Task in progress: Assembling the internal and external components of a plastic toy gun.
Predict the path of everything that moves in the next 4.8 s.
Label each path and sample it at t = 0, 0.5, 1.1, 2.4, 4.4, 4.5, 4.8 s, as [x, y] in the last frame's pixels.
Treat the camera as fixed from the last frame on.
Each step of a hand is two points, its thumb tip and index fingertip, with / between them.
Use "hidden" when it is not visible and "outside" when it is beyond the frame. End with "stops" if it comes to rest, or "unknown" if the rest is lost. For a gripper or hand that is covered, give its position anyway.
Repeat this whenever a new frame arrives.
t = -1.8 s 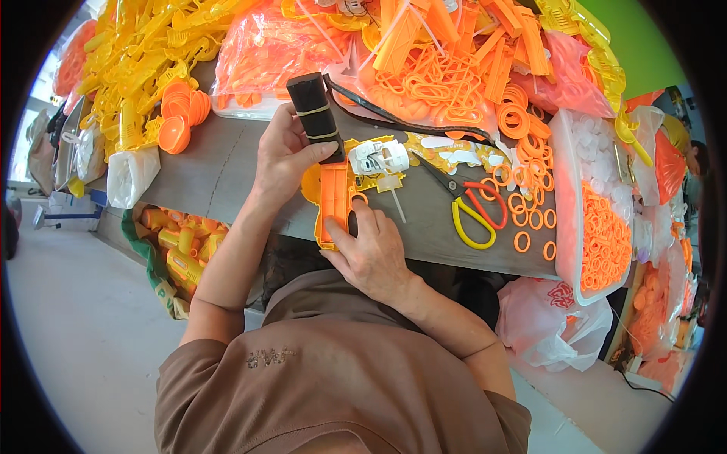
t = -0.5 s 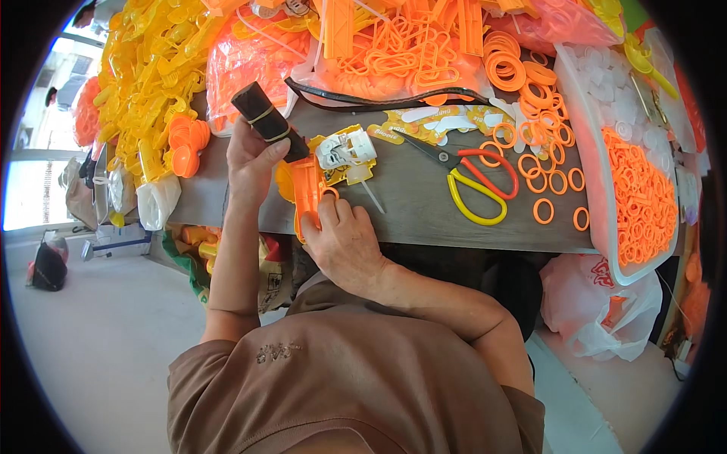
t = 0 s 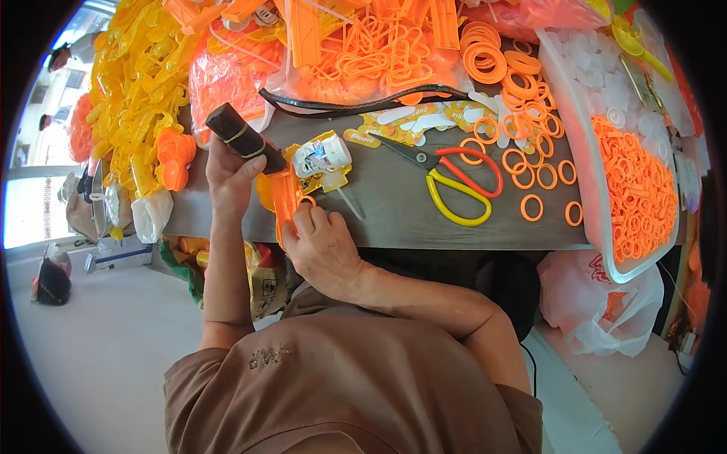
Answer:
black battery pack with rubber bands: [245, 138] [241, 181] [235, 188] stops
yellow toy gun body with orange grip and white motor: [298, 179] [304, 182] [297, 182] [297, 182] [299, 201] stops
yellow vented shell half: hidden hidden hidden [172, 166] [306, 169] stops
left hand: [263, 160]/[245, 127] [244, 189]/[241, 164] [177, 175]/[174, 170] [137, 161]/[147, 145] [303, 200]/[283, 152] stops
right hand: [299, 244]/[296, 225] [306, 255]/[294, 217] [350, 210]/[344, 191] [320, 202]/[322, 141] [378, 185]/[380, 169] [375, 185]/[378, 168] [358, 172]/[370, 145]

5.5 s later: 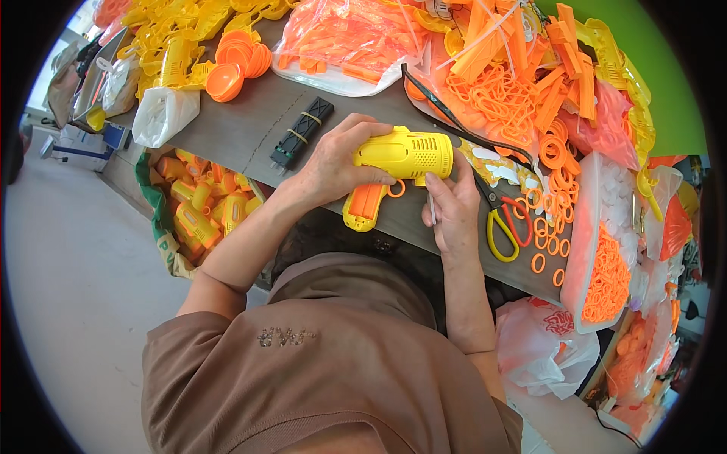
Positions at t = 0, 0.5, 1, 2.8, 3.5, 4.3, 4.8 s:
yellow toy gun body with orange grip and white motor: [382, 182] [381, 191] [381, 227] [373, 221] [375, 224] [414, 190] [414, 161]
yellow vented shell half: [406, 154] [400, 167] [352, 210] [353, 203] [348, 216] [408, 209] [400, 179]
left hand: [389, 183]/[389, 131] [377, 201]/[392, 132] [343, 257]/[366, 188] [342, 252]/[378, 184] [349, 260]/[370, 176] [374, 218]/[408, 150] [327, 89]/[381, 110]
right hand: [429, 174]/[444, 150] [426, 195]/[460, 155] [388, 251]/[440, 162] [412, 211]/[428, 149] [380, 239]/[408, 213] [407, 230]/[449, 164] [403, 212]/[465, 159]

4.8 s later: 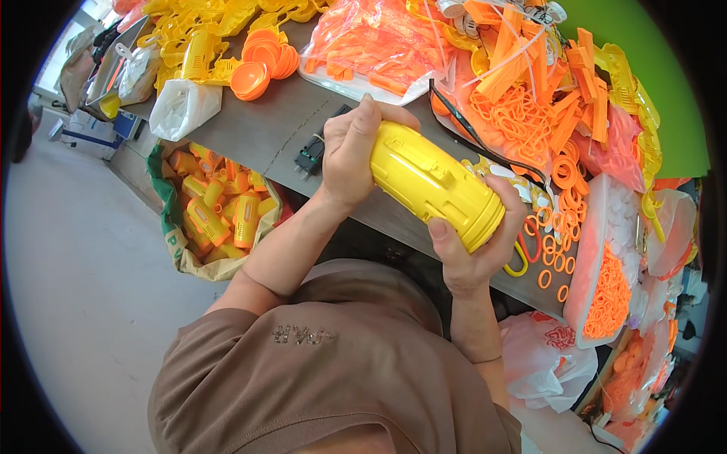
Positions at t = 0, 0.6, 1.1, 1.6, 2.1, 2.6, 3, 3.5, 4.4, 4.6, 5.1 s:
yellow toy gun body with orange grip and white motor: [441, 176] [407, 180] [370, 177] [368, 187] [362, 162] [371, 152] [379, 169] [375, 200] [402, 205] [403, 207] [413, 217]
yellow vented shell half: [429, 193] [395, 156] [349, 161] [351, 169] [348, 153] [355, 143] [369, 157] [363, 189] [394, 193] [396, 196] [405, 207]
small orange grip cap: hidden hidden hidden hidden hidden [525, 196] [459, 197] [436, 257] [458, 251] [458, 257] hidden
small orange ring: hidden hidden hidden hidden hidden hidden hidden hidden [553, 211] [526, 204] [456, 210]
left hand: [365, 99]/[413, 125] [406, 188]/[433, 114] [344, 168]/[381, 115] [348, 179]/[373, 129] [349, 138]/[361, 111] [359, 121]/[369, 104] [377, 138]/[391, 119] [363, 174]/[391, 141] [408, 193]/[420, 154] [409, 195]/[422, 158] [427, 222]/[429, 172]
right hand: [430, 225]/[490, 178] [455, 181]/[497, 101] [424, 241]/[438, 199] [440, 233]/[430, 203] [510, 177]/[516, 170] [521, 196]/[521, 197] [459, 205]/[455, 184] [443, 260]/[430, 226] [550, 213]/[554, 218] [530, 213]/[531, 208] [453, 226]/[470, 161]

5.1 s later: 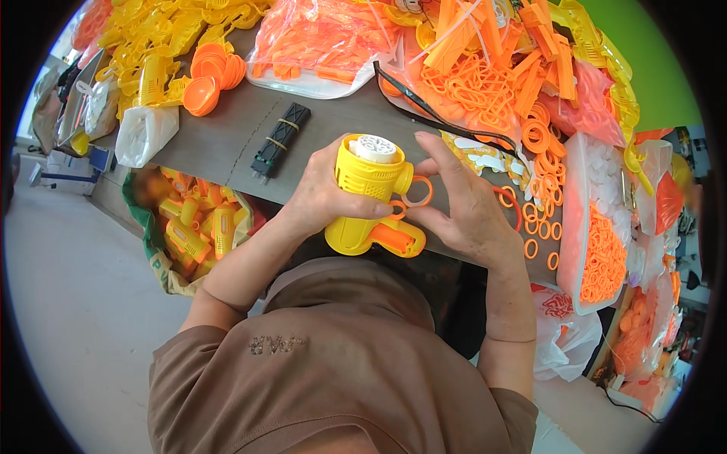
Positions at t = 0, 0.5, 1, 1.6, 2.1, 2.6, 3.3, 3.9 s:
yellow toy gun body with orange grip and white motor: [371, 204] [367, 204] [377, 205] [379, 237] [376, 227] [389, 232] [395, 227] [397, 223]
yellow vented shell half: [361, 195] [359, 195] [366, 196] [364, 248] [364, 218] [381, 223] [388, 219] [397, 212]
small orange grip cap: hidden hidden hidden hidden [430, 274] [424, 289] hidden hidden
small orange ring: [417, 191] [431, 186] [418, 185] [414, 236] [407, 199] [432, 222] [438, 218] [444, 227]
wide orange muzzle ring: hidden hidden hidden hidden [539, 138] [544, 133] [545, 133] [442, 182]
left hand: [384, 208]/[383, 156] [384, 211]/[377, 155] [394, 220]/[384, 156] [382, 272]/[385, 199] [376, 235]/[391, 181] [400, 242]/[414, 197] [412, 241]/[424, 187] [420, 239]/[435, 164]
right hand: [418, 208]/[422, 137] [428, 206]/[438, 133] [402, 206]/[420, 151] [393, 257]/[411, 231] [547, 135]/[550, 136] [554, 134]/[557, 136] [553, 141]/[556, 115] [452, 214]/[449, 178]

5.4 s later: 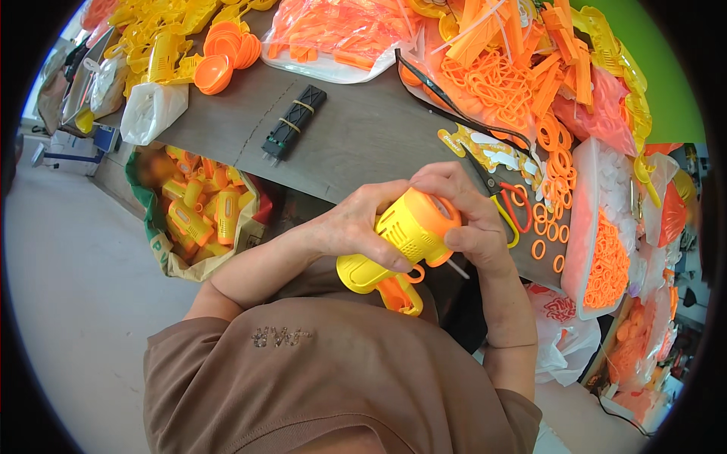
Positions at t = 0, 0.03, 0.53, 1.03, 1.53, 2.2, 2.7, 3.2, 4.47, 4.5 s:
yellow toy gun body with orange grip and white motor: [394, 250] [394, 250] [376, 265] [370, 270] [406, 218] [391, 188] [396, 195] [396, 192] stops
yellow vented shell half: [394, 238] [392, 241] [370, 261] [363, 264] [411, 220] [402, 184] [406, 190] [404, 186] stops
small orange grip cap: hidden hidden hidden hidden hidden [332, 247] [356, 253] [355, 252] [358, 246] [357, 245]
small orange ring: [441, 257] [438, 259] [415, 263] [408, 259] [457, 236] [423, 223] [435, 222] [434, 218] stops
wide orange muzzle ring: [434, 210] [431, 213] [396, 231] [387, 233] [471, 190] [465, 190] [466, 191] [464, 187] hidden hidden
orange top rail strip: hidden hidden hidden hidden hidden hidden [355, 55] [358, 62] [397, 155] [400, 154]
left hand: [405, 270]/[434, 213] [404, 271]/[431, 216] [382, 289]/[403, 208] [378, 284]/[392, 214] [389, 254]/[407, 182] [377, 176]/[370, 149] [351, 70]/[363, 57] [351, 71]/[344, 58] [380, 165]/[380, 111] [371, 139]/[365, 91]
right hand: [447, 240]/[413, 187] [444, 244]/[409, 190] [394, 276]/[412, 216] [388, 267]/[402, 233] [458, 198]/[447, 159] [476, 180]/[455, 159] [473, 179]/[454, 162] [469, 173]/[450, 158] [474, 170]/[450, 158] [476, 170]/[453, 158]

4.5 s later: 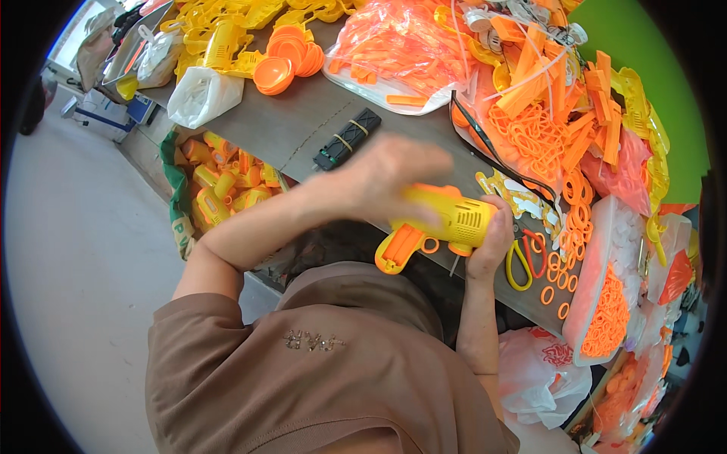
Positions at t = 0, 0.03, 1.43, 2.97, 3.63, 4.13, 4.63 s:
yellow toy gun body with orange grip and white motor: [434, 224] [432, 220] [452, 200] [412, 303] [401, 327] [425, 291] [388, 345]
yellow vented shell half: [445, 217] [441, 215] [464, 196] [405, 323] [392, 346] [424, 304] [379, 366]
small orange grip cap: [385, 268] [385, 267] [383, 230] hidden hidden [341, 301] [358, 314]
small orange ring: [460, 249] [461, 249] [470, 238] hidden hidden [433, 332] [436, 323]
orange top rail strip: [436, 190] [439, 188] hidden [420, 296] [404, 330] [446, 273] [394, 355]
round orange end cap: hidden hidden [371, 117] [355, 290] [345, 314] [385, 269] [332, 335]
left hand: [421, 197]/[429, 147] [417, 171]/[418, 125] [358, 105]/[352, 97] [422, 225]/[440, 272] [420, 259]/[427, 306] [441, 188]/[457, 256] [410, 281]/[415, 327]
right hand: [503, 214]/[483, 199] [506, 214]/[485, 200] [527, 217]/[510, 195] [465, 351]/[459, 320] [447, 376]/[438, 355] [496, 313]/[480, 283] [429, 401]/[423, 385]

